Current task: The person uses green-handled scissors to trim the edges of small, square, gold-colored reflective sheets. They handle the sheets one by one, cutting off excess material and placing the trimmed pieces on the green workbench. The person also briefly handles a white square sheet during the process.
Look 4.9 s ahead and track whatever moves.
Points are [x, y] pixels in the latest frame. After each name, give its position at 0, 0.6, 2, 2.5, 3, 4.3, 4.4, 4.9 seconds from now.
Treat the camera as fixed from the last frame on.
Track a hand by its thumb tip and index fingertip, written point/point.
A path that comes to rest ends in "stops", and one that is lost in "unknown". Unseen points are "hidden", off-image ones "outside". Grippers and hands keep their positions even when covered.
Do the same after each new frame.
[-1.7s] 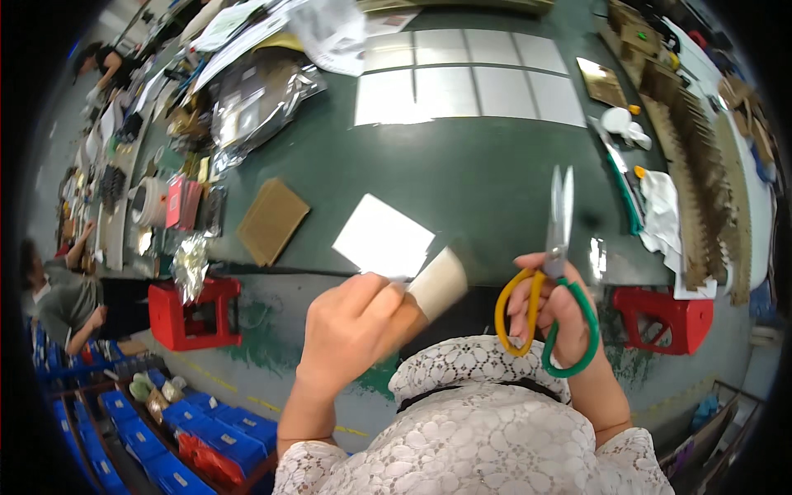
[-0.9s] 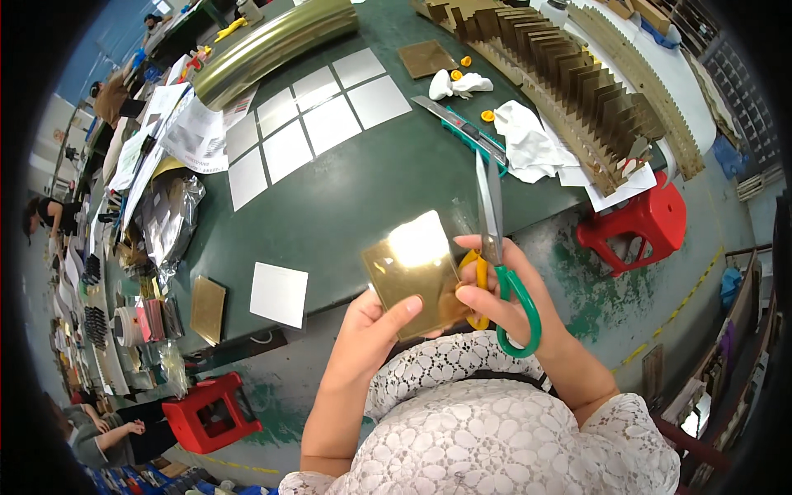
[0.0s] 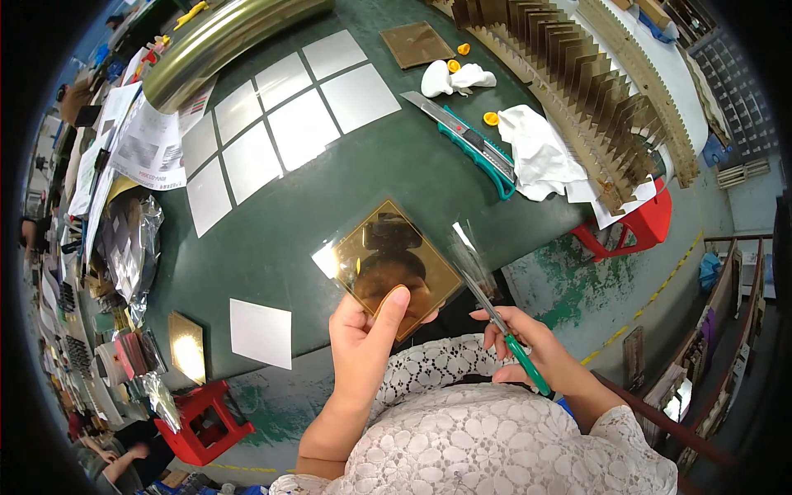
gold reflective square sheet: [391, 269] [397, 268] [418, 276] [439, 296] [419, 326] [416, 295] stops
left hand: [399, 292]/[401, 276] [408, 291]/[409, 277] [427, 301]/[426, 290] [447, 319]/[452, 304] [389, 352]/[385, 349] [403, 316]/[400, 298] stops
right hand: [484, 385]/[479, 316] [487, 384]/[484, 320] [491, 377]/[491, 323] [489, 363]/[489, 322] [508, 347]/[488, 326] [489, 385]/[485, 324] stops

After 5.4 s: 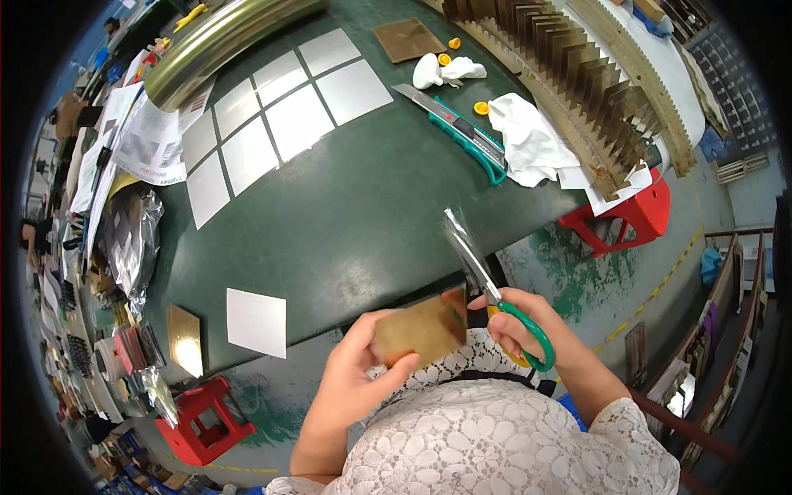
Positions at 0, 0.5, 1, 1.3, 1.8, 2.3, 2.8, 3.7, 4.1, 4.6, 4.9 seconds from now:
green and yellow handled scissors: [495, 299] [499, 321] [499, 326] [497, 335] [498, 335] [498, 334] [498, 333] [502, 309] [497, 324] stops
gold reflective square sheet: [421, 328] [396, 280] [379, 277] [381, 276] [390, 277] [394, 279] [395, 280] [416, 298] [387, 287] stops
left hand: [416, 355]/[404, 317] [365, 289]/[375, 270] [379, 287]/[370, 263] [391, 294]/[371, 259] [403, 295]/[383, 275] [409, 299]/[389, 278] [410, 297]/[389, 278] [381, 326]/[370, 307] [355, 288]/[350, 280] [362, 290]/[357, 279] [366, 290]/[359, 278]
right hand: [487, 319]/[477, 308] [494, 370]/[477, 320] [485, 383]/[475, 321] [481, 388]/[470, 325] [479, 390]/[470, 323] [479, 387]/[471, 323] [479, 386]/[474, 324] [493, 342]/[479, 305] [479, 377]/[472, 316] stops

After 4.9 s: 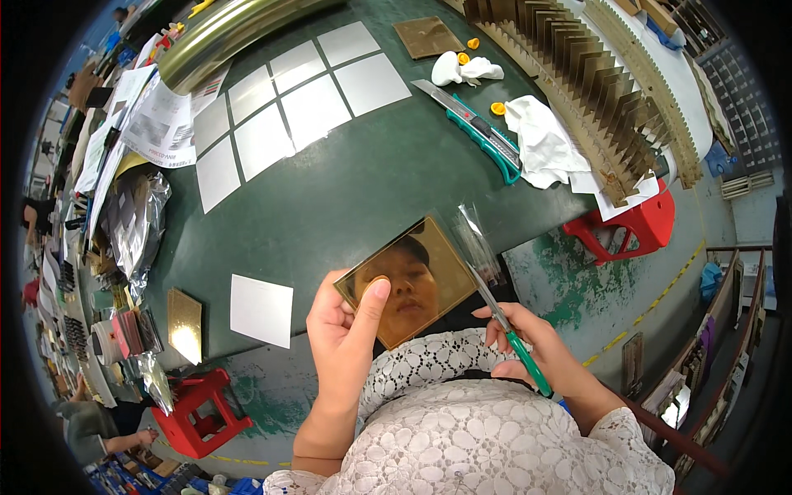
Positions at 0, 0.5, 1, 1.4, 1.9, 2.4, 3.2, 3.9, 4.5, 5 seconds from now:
green and yellow handled scissors: [506, 328] [502, 292] [500, 299] [480, 317] [472, 334] [495, 328] [508, 325] [512, 313] [504, 329] [505, 329]
gold reflective square sheet: [405, 281] [450, 306] [183, 325] stops
gold reflective square sheet with white back: [261, 311] [261, 311] [261, 311] [261, 311] [222, 298] [371, 272] [412, 280] [408, 303] [391, 283] [398, 288]
left hand: [380, 281]/[373, 269] [430, 300]/[428, 289] [160, 332]/[151, 330] [277, 348]/[240, 312] [223, 310]/[221, 297] [345, 275]/[346, 253] [398, 280]/[402, 269] [378, 309]/[372, 304] [356, 275]/[362, 245] [368, 279]/[374, 248]
right hand: [484, 378]/[482, 315] [491, 317]/[486, 302] [511, 313]/[484, 299] [483, 340]/[463, 314] [471, 365]/[453, 325] [481, 385]/[468, 318] [487, 367]/[490, 318] [508, 340]/[488, 312] [486, 380]/[476, 317] [485, 380]/[482, 317]

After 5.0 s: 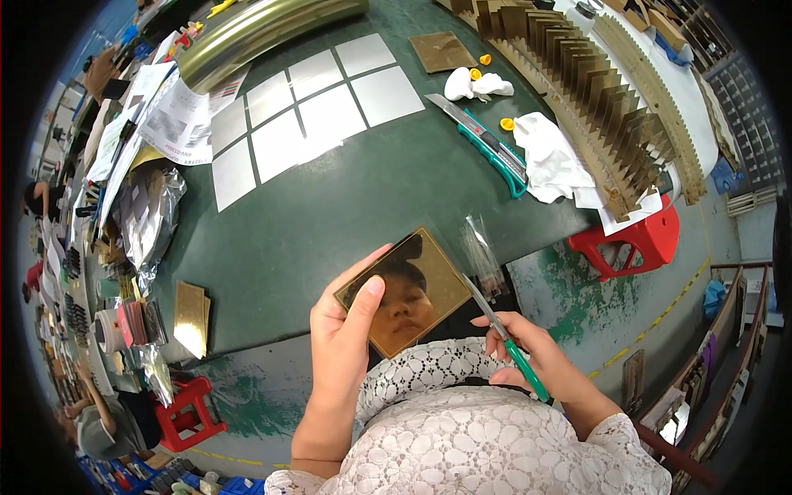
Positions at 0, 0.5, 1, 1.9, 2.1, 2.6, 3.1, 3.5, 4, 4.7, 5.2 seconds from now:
green and yellow handled scissors: [505, 337] [504, 320] [510, 316] [500, 343] [500, 343] [500, 342] [500, 343] [500, 342] [502, 328] [500, 320] [503, 336]
gold reflective square sheet with white back: [403, 292] [439, 305] [399, 290] [400, 289] [402, 289] [402, 290] [403, 290] [404, 290] [436, 302] [429, 294] [407, 281]
left hand: [375, 282]/[382, 253] [413, 300]/[423, 292] [377, 306]/[363, 291] [375, 286]/[377, 261] [377, 286]/[380, 264] [379, 287]/[381, 267] unknown
right hand: [484, 386]/[482, 325] [484, 360]/[488, 321] [510, 343]/[487, 319] [481, 392]/[478, 331] [480, 392]/[479, 329] [480, 391]/[476, 328] [480, 392]/[477, 329] [480, 391]/[477, 330] [485, 374]/[489, 328] [486, 361]/[480, 321] [488, 386]/[479, 332]

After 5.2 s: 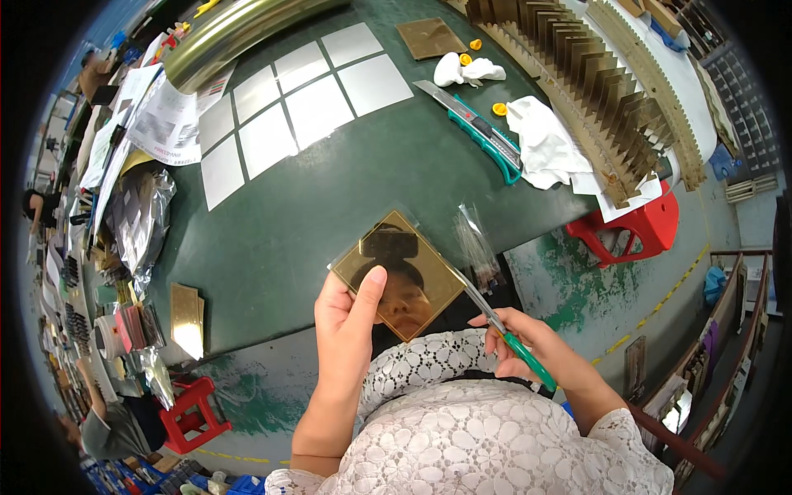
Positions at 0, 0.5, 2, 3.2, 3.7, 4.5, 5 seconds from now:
green and yellow handled scissors: [501, 328] [503, 328] [501, 307] [503, 333] [503, 332] [503, 326] [502, 297]
gold reflective square sheet with white back: [398, 275] [399, 276] [454, 315] [392, 286] [398, 286] [409, 289] [390, 300]
left hand: [374, 272]/[377, 250] [374, 275]/[378, 255] [438, 307]/[440, 291] [360, 275]/[372, 252] [369, 274]/[378, 251] [383, 276]/[391, 257] [377, 285]/[377, 270]
right hand: [486, 380]/[476, 324] [485, 380]/[480, 321] [480, 336]/[482, 305] [482, 385]/[474, 319] [483, 380]/[476, 317] [484, 372]/[482, 327] [505, 312]/[485, 305]

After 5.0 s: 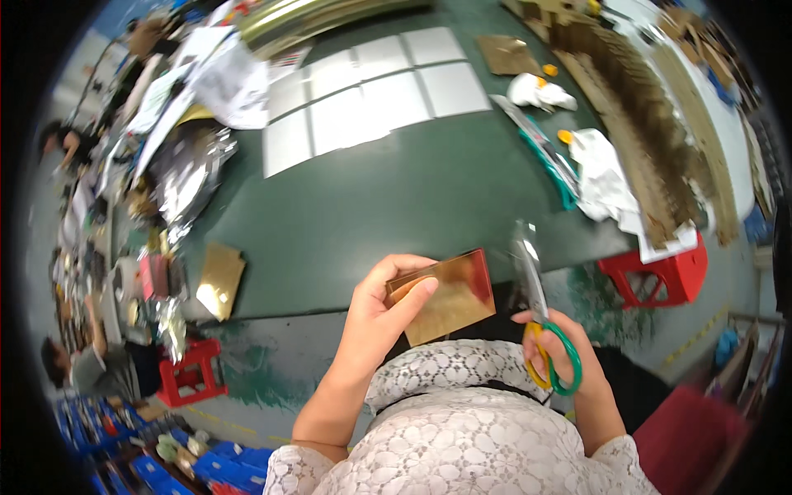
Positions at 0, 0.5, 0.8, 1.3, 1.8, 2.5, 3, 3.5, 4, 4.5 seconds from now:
green and yellow handled scissors: [540, 316] [518, 344] [538, 335] [621, 217] [605, 188] [595, 198] stops
gold reflective square sheet with white back: [443, 297] [217, 278] stops
clear film trimmings: [525, 247] [525, 247] [525, 247] [525, 247] [524, 238] [246, 298] [174, 312] hidden hidden hidden
left hand: [431, 281]/[432, 267] [200, 279]/[185, 274] [247, 277]/[202, 244] [273, 267]/[238, 223] [518, 289]/[547, 264] [183, 258]/[199, 238] [193, 301]/[173, 297] [146, 320]/[143, 317] [225, 209]/[235, 194] [245, 157]/[261, 164]
right hand: [541, 329]/[521, 321] [518, 360]/[506, 329] [519, 369]/[518, 323] [616, 229]/[632, 200] [605, 204]/[619, 184] [624, 217]/[628, 187] [542, 209]/[534, 171] [535, 233]/[527, 194] [581, 153]/[589, 150] [571, 151]/[580, 138]

